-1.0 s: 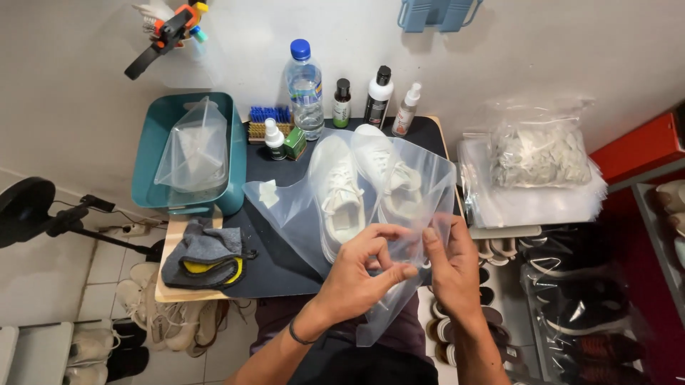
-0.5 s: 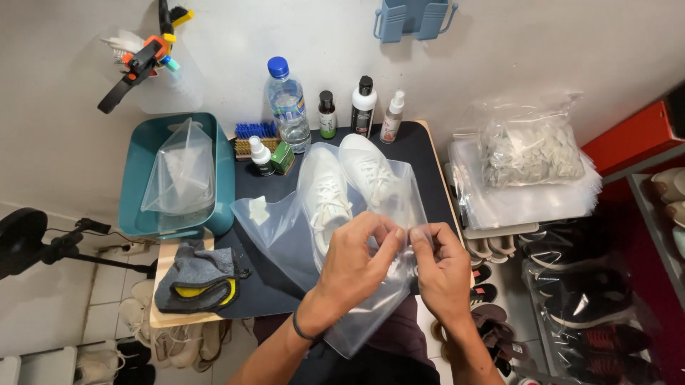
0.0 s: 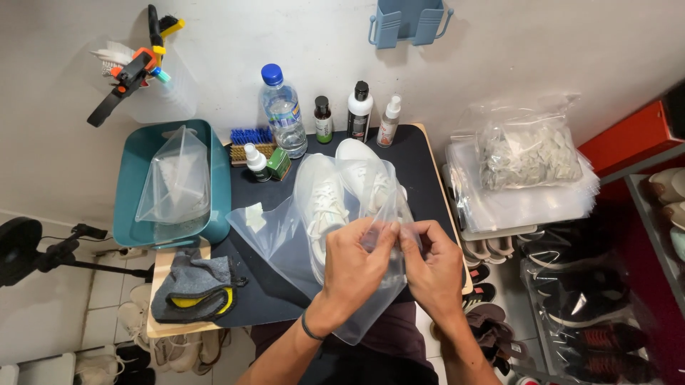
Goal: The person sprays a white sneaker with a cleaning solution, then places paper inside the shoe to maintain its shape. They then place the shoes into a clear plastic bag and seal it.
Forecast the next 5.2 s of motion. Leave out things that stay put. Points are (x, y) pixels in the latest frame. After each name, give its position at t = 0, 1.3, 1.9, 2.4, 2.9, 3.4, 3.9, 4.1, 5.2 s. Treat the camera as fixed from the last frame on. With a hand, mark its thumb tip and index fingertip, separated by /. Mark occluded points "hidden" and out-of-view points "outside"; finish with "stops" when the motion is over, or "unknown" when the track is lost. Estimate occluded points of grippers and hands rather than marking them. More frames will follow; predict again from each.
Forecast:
clear plastic bag: (332, 237) (350, 231) (354, 244) (350, 247) (353, 230) (351, 228) (353, 225) (354, 223) (374, 199)
left hand: (394, 227)/(387, 243) (423, 187)/(426, 177) (419, 195)/(416, 182) (404, 185)/(419, 160) (419, 179)/(412, 168) (417, 178)/(406, 170) (415, 174)/(407, 172) (421, 178)/(412, 173) (370, 217)/(373, 233)
right hand: (405, 231)/(401, 238) (412, 233)/(426, 230) (426, 226)/(430, 223) (426, 224)/(426, 214) (413, 247)/(414, 224) (424, 253)/(406, 233) (425, 236)/(424, 230) (410, 232)/(459, 233) (444, 222)/(444, 225)

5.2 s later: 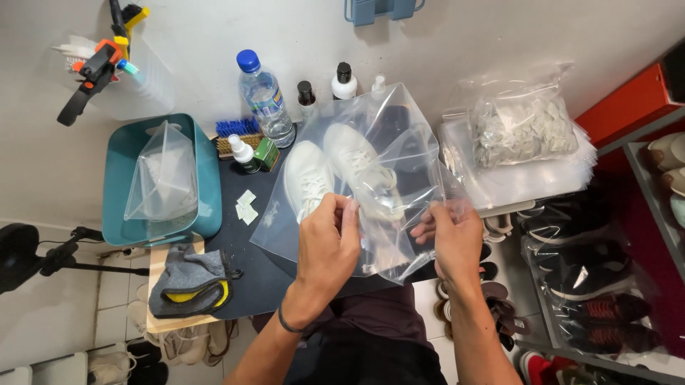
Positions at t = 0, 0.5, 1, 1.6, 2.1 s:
clear plastic bag: (359, 184) (352, 190) (359, 182) (371, 178) (348, 213)
left hand: (354, 202)/(358, 218) (385, 217)/(368, 227) (363, 220)/(353, 237) (377, 223)/(363, 237) (425, 255)/(410, 259)
right hand: (433, 203)/(433, 205) (394, 225)/(393, 228) (408, 224)/(411, 229) (422, 214)/(455, 200) (443, 218)/(419, 195)

